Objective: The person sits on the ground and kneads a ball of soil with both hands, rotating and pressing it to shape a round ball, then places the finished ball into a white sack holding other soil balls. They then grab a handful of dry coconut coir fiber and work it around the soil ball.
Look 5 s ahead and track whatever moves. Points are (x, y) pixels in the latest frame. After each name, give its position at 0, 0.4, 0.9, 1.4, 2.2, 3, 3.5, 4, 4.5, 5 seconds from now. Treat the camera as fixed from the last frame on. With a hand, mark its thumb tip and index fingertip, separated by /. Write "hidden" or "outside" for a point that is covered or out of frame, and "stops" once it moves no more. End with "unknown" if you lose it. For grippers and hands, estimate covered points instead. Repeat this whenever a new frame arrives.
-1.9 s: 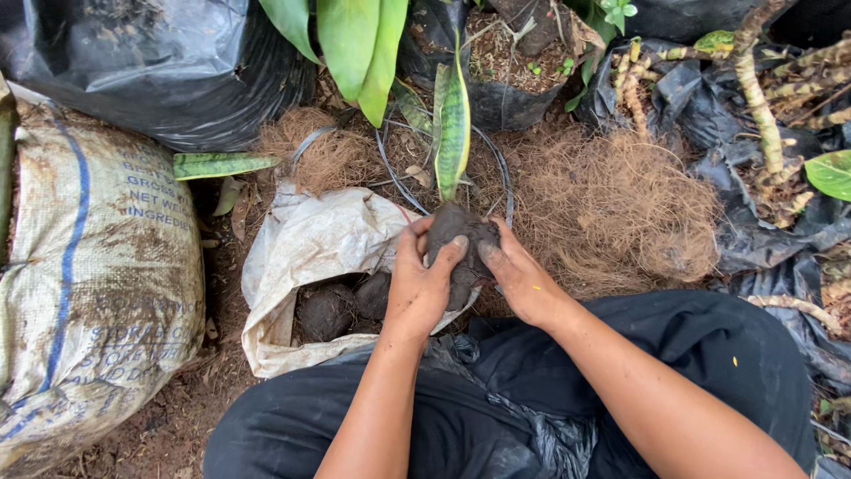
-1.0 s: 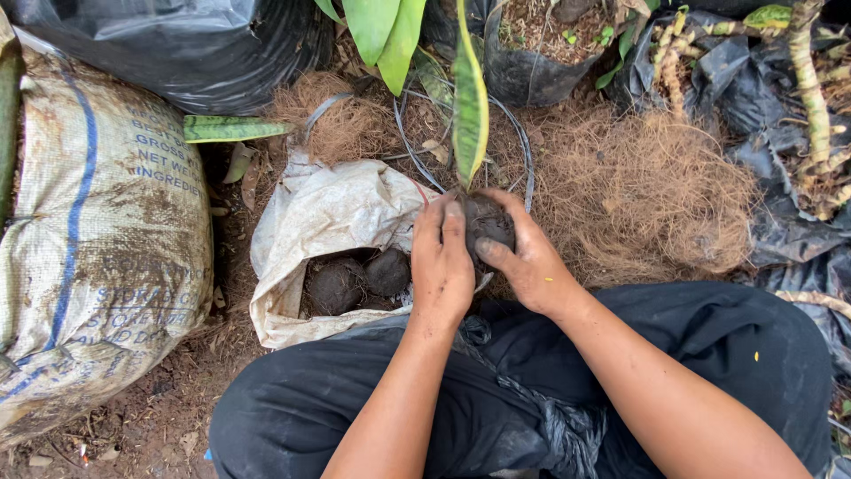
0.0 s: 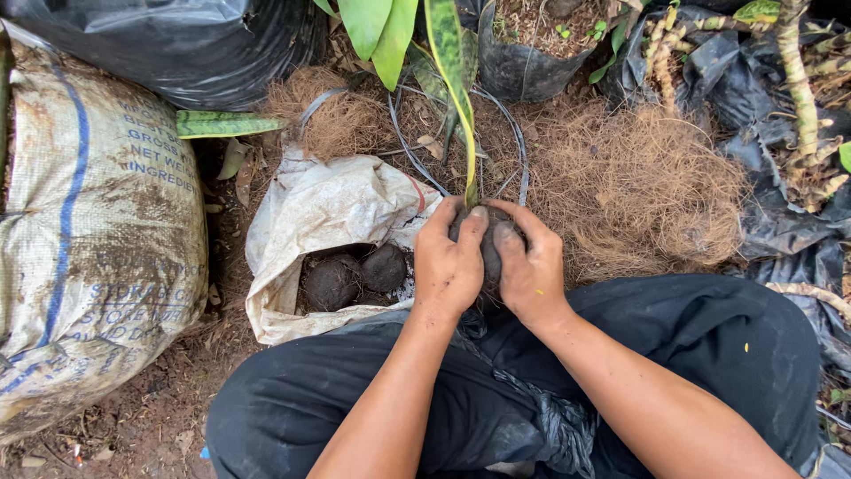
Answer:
soil ball with snake plant leaf: (484, 242) (497, 248) (494, 248) (495, 251) (480, 234) (482, 228) (480, 223) (508, 239) (467, 223) (500, 244)
left hand: (479, 213)/(477, 208) (491, 216)/(468, 183) (484, 222)/(481, 214) (474, 222)/(476, 212) (469, 195)/(470, 190) (512, 226)/(463, 181) (458, 184)/(460, 170) (525, 239)/(513, 216) (471, 198)/(437, 182) (516, 228)/(500, 195)
right hand: (498, 225)/(489, 207) (507, 205)/(484, 199) (506, 212)/(492, 199) (495, 246)/(491, 215) (463, 262)/(481, 182) (508, 202)/(480, 203) (508, 202)/(481, 190) (527, 204)/(495, 200) (530, 176)/(509, 165) (505, 202)/(489, 211)

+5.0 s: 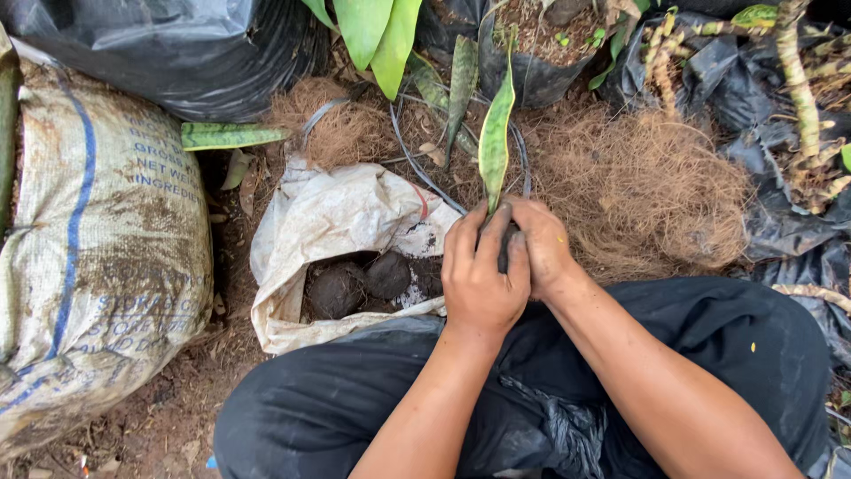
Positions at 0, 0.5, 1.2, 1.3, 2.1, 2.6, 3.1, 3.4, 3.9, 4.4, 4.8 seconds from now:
soil ball with snake plant leaf: (503, 249) (501, 241) (502, 241) (484, 233) (510, 241) (506, 245) (493, 236) (492, 234) (503, 245) (493, 254) (488, 244)
left hand: (518, 232)/(501, 200) (496, 222)/(480, 201) (505, 228)/(499, 207) (472, 218)/(467, 191) (518, 233)/(525, 218) (531, 230)/(493, 193) (507, 203)/(453, 172) (481, 196)/(486, 187) (488, 201)/(497, 195) (474, 207)/(489, 206) (455, 196)/(476, 198)
right hand: (507, 206)/(491, 216) (516, 197)/(487, 211) (533, 200)/(497, 203) (518, 208)/(486, 198) (523, 195)/(496, 203) (501, 208)/(476, 208) (537, 188)/(486, 194) (526, 196)/(500, 179) (493, 239)/(509, 206) (479, 257)/(492, 220) (481, 250)/(495, 218)

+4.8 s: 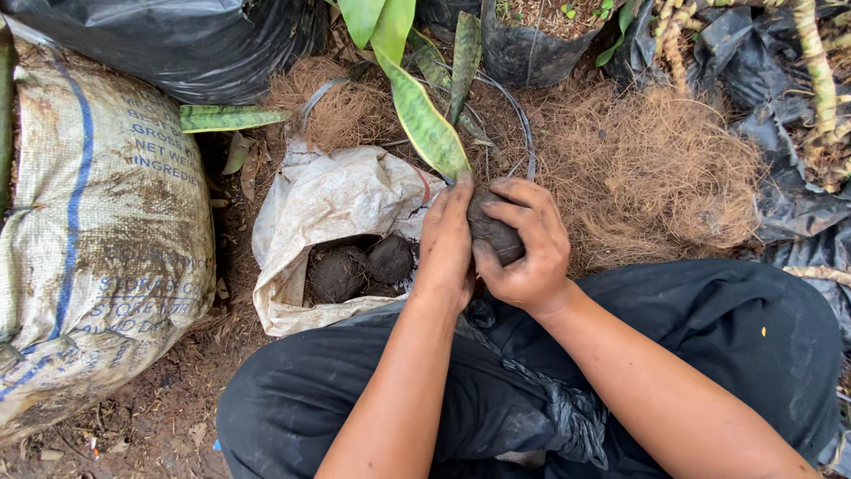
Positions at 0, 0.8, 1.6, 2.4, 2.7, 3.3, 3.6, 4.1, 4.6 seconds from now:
soil ball with snake plant leaf: (492, 229) (479, 228) (504, 230) (502, 235) (475, 224) (506, 240) (502, 230) (512, 229) (490, 219)
left hand: (458, 181)/(480, 184) (452, 183)/(445, 179) (534, 218)/(518, 197) (556, 223)/(520, 192) (474, 181)/(444, 169) (561, 222)/(519, 192) (542, 213)/(508, 187) (570, 224)/(534, 187) (529, 205)/(482, 165)
right hand: (485, 235)/(499, 202) (508, 196)/(483, 186) (489, 208)/(467, 199) (491, 210)/(469, 212) (499, 196)/(470, 196) (500, 214)/(470, 207) (504, 205)/(478, 198) (506, 210)/(466, 209) (509, 193)/(484, 196)

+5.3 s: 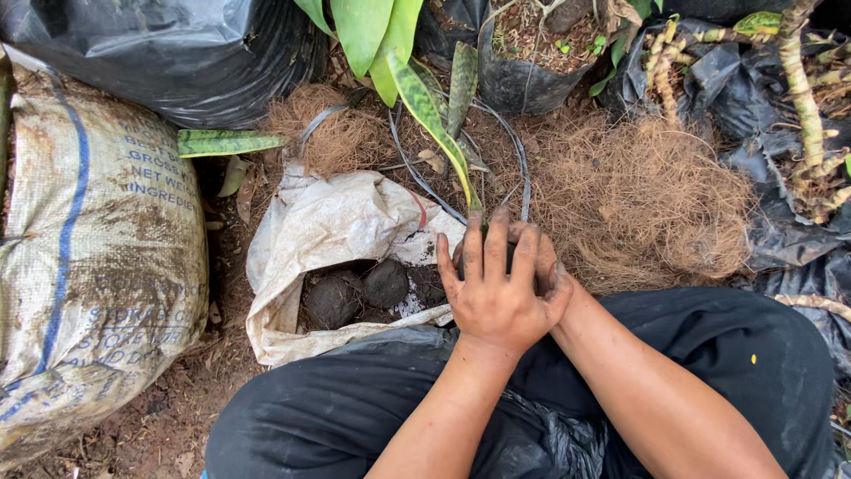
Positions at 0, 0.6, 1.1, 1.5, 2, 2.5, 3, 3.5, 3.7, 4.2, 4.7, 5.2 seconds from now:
soil ball with snake plant leaf: (508, 263) (479, 245) (496, 245) (508, 260) (502, 263) (505, 251) (498, 253) (501, 250) (500, 258) (481, 239) (496, 259) (478, 237)
left hand: (557, 267)/(529, 226) (472, 206)/(458, 205) (480, 207)/(479, 204) (527, 238)/(480, 210) (508, 237)/(488, 215) (566, 261)/(525, 216) (529, 249)/(497, 214) (563, 263)/(529, 220) (564, 267)/(531, 227) (501, 221)/(472, 199) (547, 256)/(514, 221) (470, 214)/(455, 210)
right hand: (512, 234)/(483, 229) (491, 234)/(485, 207) (498, 238)/(503, 217) (519, 192)/(482, 200) (506, 229)/(487, 229) (507, 222)/(464, 242) (483, 237)/(470, 223) (503, 221)/(466, 237) (494, 237)/(468, 240) (500, 209)/(473, 213) (493, 236)/(466, 243) (488, 206)/(478, 198)

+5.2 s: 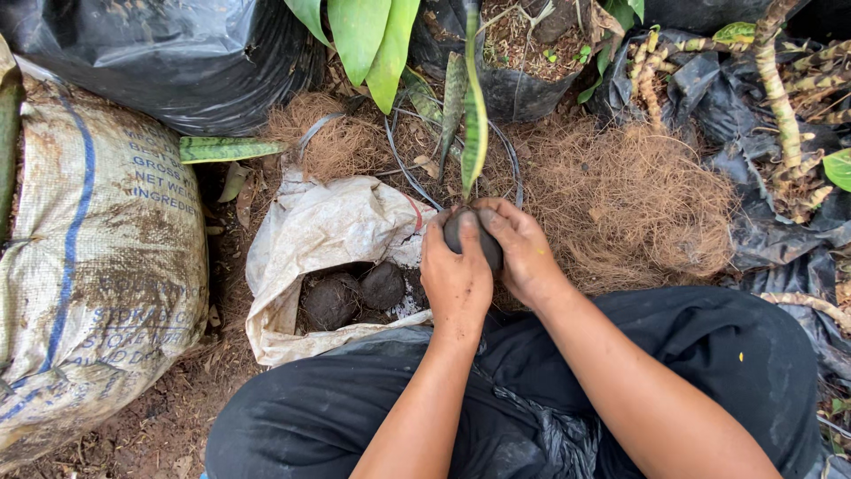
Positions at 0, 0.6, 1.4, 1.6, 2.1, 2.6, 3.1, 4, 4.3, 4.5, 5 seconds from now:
soil ball with snake plant leaf: (473, 241) (481, 243) (495, 243) (494, 245) (500, 230) (475, 255) (486, 258) (471, 224) (481, 224) (480, 224) (472, 247)
large clump of coconut coir: (641, 202) (641, 202) (641, 202) (641, 202) (641, 202) (641, 202) (641, 202) (641, 202) (623, 202) (624, 181) (595, 205)
left hand: (465, 218)/(451, 215) (442, 216)/(461, 212) (466, 201)/(476, 196) (466, 201)/(484, 204) (476, 194)/(473, 198) (496, 230)/(446, 201) (483, 220)/(474, 212) (465, 204)/(448, 193) (474, 199)/(471, 191) (471, 195)/(470, 189) (455, 224)/(484, 213)
right hand: (483, 211)/(473, 204) (482, 234)/(485, 204) (483, 241)/(492, 213) (503, 251)/(512, 211) (506, 223)/(508, 209) (482, 215)/(461, 217) (496, 216)/(475, 222) (633, 186)/(671, 168) (562, 207)/(623, 151) (613, 169)/(636, 146) (518, 241)/(518, 189)

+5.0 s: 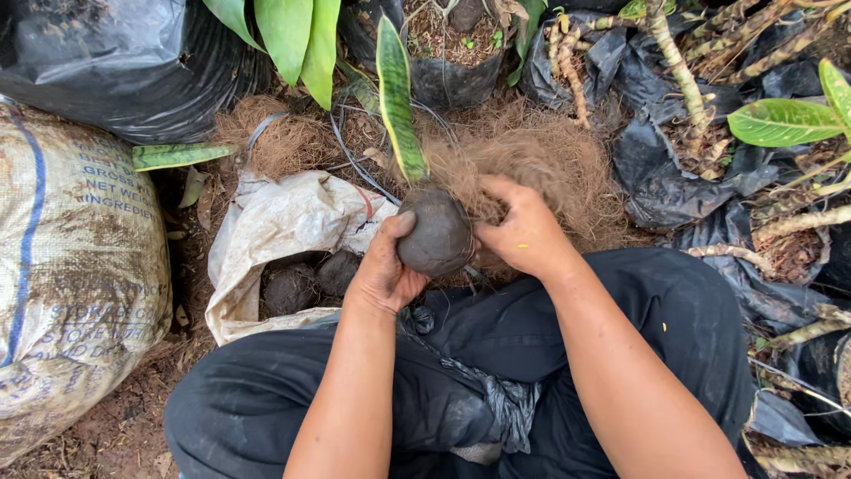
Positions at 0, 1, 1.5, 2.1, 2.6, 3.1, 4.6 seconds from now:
soil ball with snake plant leaf: (433, 233) (418, 217) (382, 209) (410, 215) (310, 206) (438, 243) (407, 229)
large clump of coconut coir: (532, 180) (500, 194) (510, 176) (476, 217) (567, 159) (556, 161) (556, 161)
small tuft of coconut coir: hidden hidden (396, 156) (428, 155) (343, 152) (458, 176) (470, 170)
left hand: (412, 212)/(444, 200) (394, 202)/(413, 189) (345, 194)/(376, 173) (372, 195)/(406, 179) (265, 205)/(304, 172) (416, 229)/(433, 195) (373, 215)/(396, 188)
right hand: (477, 224)/(472, 174) (534, 186)/(523, 145) (553, 160)/(552, 143) (495, 219)/(499, 161) (623, 156)/(653, 126) (477, 184)/(487, 165) (509, 176)/(510, 172)

